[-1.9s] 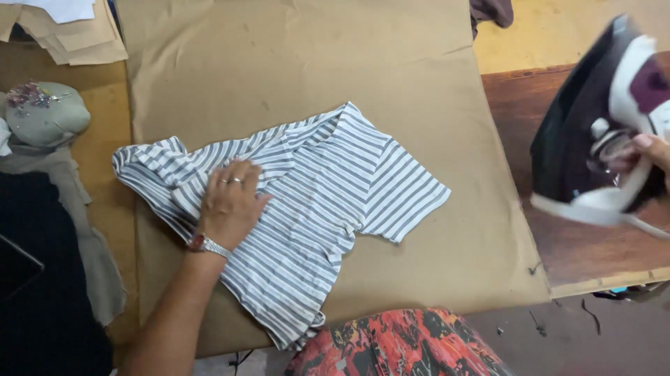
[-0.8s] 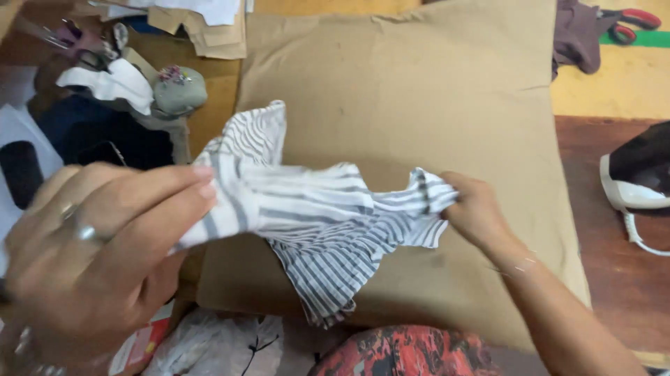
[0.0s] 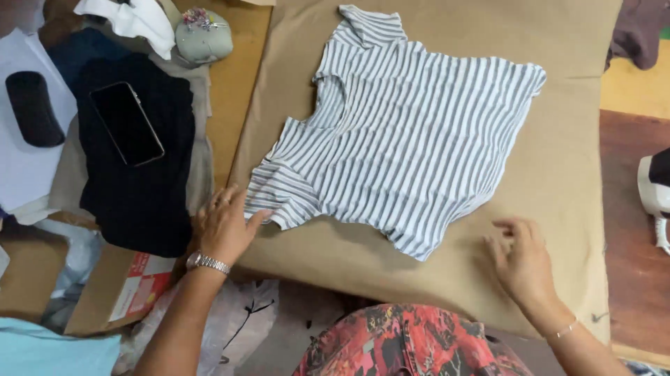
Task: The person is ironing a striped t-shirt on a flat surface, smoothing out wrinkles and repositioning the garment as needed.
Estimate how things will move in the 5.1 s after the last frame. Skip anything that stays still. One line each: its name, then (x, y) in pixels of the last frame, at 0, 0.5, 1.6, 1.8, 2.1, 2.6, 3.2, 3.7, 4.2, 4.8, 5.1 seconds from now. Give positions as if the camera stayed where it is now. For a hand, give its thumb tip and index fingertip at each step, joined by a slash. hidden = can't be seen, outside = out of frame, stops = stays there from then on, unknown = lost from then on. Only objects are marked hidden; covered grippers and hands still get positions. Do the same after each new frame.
striped t-shirt: (403, 141) (402, 133) (435, 141) (412, 152) (401, 166) (424, 138) (460, 162) (425, 112) (466, 73) (399, 150) (409, 141)
left hand: (266, 211)/(246, 190) (278, 175)/(262, 174) (270, 141)/(283, 139) (257, 127)/(274, 120) (269, 164)/(281, 157) (232, 178)/(228, 151) (192, 160)/(204, 141) unknown
right hand: (481, 242)/(490, 224) (435, 207)/(441, 200) (587, 201)/(592, 183) (583, 211)/(579, 198) (422, 289)/(439, 251) (628, 206)/(643, 202) outside outside outside (542, 248)/(549, 258) (545, 247)/(552, 258)

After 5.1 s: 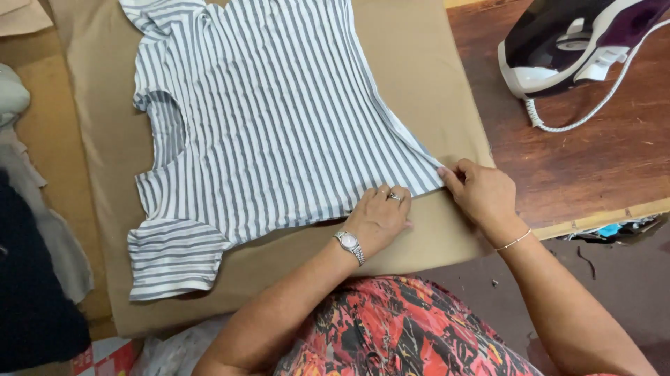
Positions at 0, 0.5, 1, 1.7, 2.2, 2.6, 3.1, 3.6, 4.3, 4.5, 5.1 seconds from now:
striped t-shirt: (277, 120) (272, 121) (268, 125) (268, 124) (267, 125) (267, 120) (267, 115) (264, 114) (263, 117) (261, 115) (264, 108)
purple and white steam iron: (571, 42) (571, 42) (571, 42) (571, 42) (516, 175) (460, 197) (449, 180) (432, 164) (426, 167) (424, 162) (409, 115)
left hand: (413, 223)/(407, 198) (413, 196)/(410, 184) (413, 186)/(435, 163) (432, 200)/(435, 174) (398, 138)/(424, 144) (409, 118)/(425, 118) (402, 121)/(416, 117) (379, 105)/(392, 107) (388, 97)/(391, 96) (382, 91)/(387, 87) (379, 49)/(382, 53)
right hand: (442, 173)/(454, 180) (416, 161)/(428, 146) (437, 147)/(450, 144) (551, 77)/(597, 59) (520, 180)/(550, 164) (448, 197)/(478, 196) (440, 181)/(473, 179) (427, 165)/(461, 159) (419, 175)/(453, 170) (419, 165)/(454, 159) (404, 105)/(441, 102)

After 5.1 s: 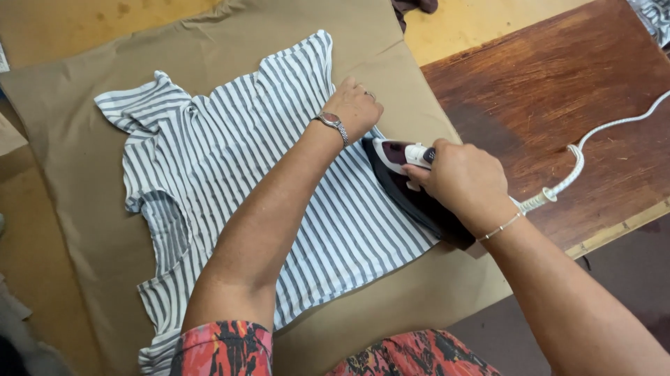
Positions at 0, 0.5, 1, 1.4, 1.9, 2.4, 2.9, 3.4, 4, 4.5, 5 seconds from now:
striped t-shirt: (256, 178) (273, 194) (273, 194) (286, 204) (278, 185) (290, 180) (289, 166) (296, 173) (295, 176) (289, 173) (282, 157)
purple and white steam iron: (421, 186) (442, 209) (461, 223) (447, 232) (317, 292) (444, 248) (382, 262) (358, 266) (339, 259) (297, 278) (156, 285)
left hand: (365, 112)/(368, 115) (325, 267)/(320, 245) (249, 346)/(256, 332) outside/(224, 367) outside/(226, 361) outside/(226, 375) (158, 296)/(156, 303) (138, 283)/(158, 292) (124, 300)/(135, 301) (134, 283)/(122, 302) (131, 297)/(118, 300)
right hand: (408, 169)/(440, 160) (417, 188)/(448, 180) (446, 202)/(474, 191) (453, 243)/(453, 209) (300, 319)/(301, 280) (438, 259)/(418, 225) (380, 274)/(370, 229) (356, 271)/(350, 229) (339, 266)/(346, 222) (299, 287)/(291, 241) (130, 294)/(156, 250)

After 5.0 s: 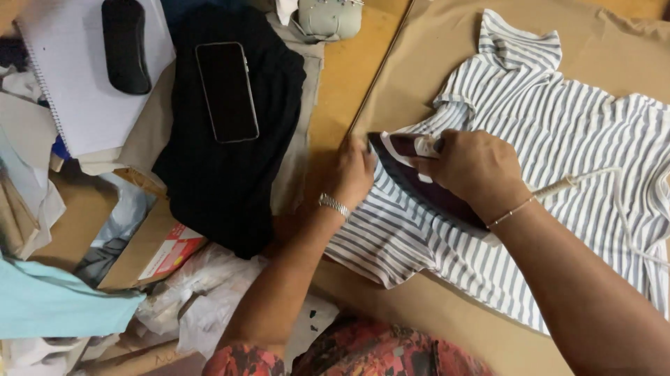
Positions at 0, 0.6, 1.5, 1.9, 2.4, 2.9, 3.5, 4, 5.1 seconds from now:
striped t-shirt: (544, 172) (535, 176) (532, 191) (504, 216) (501, 190) (505, 191) (520, 180) (510, 205) (528, 203)
purple and white steam iron: (434, 175) (422, 174) (552, 255) (527, 179) (466, 96) (478, 110) (473, 218) (525, 147) (488, 265)
left hand: (377, 160)/(367, 154) (359, 211)/(356, 207) (461, 94)/(448, 92) (431, 69)/(422, 64) (398, 75)/(394, 62) (393, 161)/(376, 151) (376, 161)/(367, 150) (376, 158)/(368, 150) (428, 282)/(435, 279)
right hand: (415, 163)/(448, 153) (407, 167)/(431, 155) (541, 253)/(569, 238) (514, 173)/(549, 172) (450, 77)/(476, 65) (460, 93)/(484, 86) (466, 223)/(484, 205) (503, 122)/(548, 137) (475, 256)/(504, 257)

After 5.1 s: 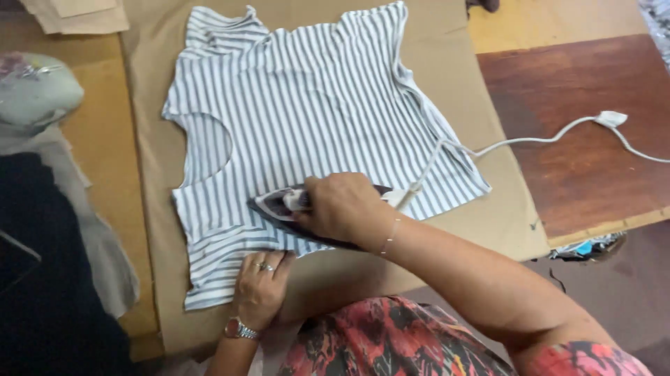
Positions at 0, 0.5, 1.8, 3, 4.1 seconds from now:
striped t-shirt: (309, 141) (309, 141) (333, 140) (324, 134) (324, 134)
purple and white steam iron: (314, 212) (496, 194) (435, 121) (467, 133) (487, 155)
left hand: (287, 259)/(293, 252) (292, 258)/(295, 251) (420, 50)/(421, 57) (276, 292)/(266, 274) (278, 294)/(272, 273)
right hand: (298, 213)/(323, 197) (489, 169)/(515, 177) (425, 99)/(454, 100) (459, 101)/(488, 115) (477, 122)/(503, 134)

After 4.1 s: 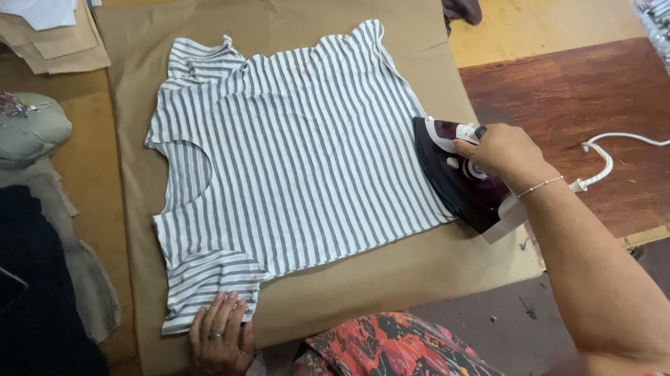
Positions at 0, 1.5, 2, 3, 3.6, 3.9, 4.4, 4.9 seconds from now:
striped t-shirt: (298, 157) (298, 157) (317, 183) (330, 230) (330, 230) (340, 229) (344, 224) (348, 220)
purple and white steam iron: (468, 172) (558, 125) stops
left hand: (249, 322)/(244, 300) (226, 312)/(222, 294) (172, 339)/(185, 343) outside/(288, 334) (291, 241)/(293, 226) (296, 147)/(299, 136) (257, 126)/(236, 129) (246, 149)/(237, 152)
right hand: (452, 141)/(482, 151) (566, 176)/(568, 187) (472, 224)/(488, 235) unknown

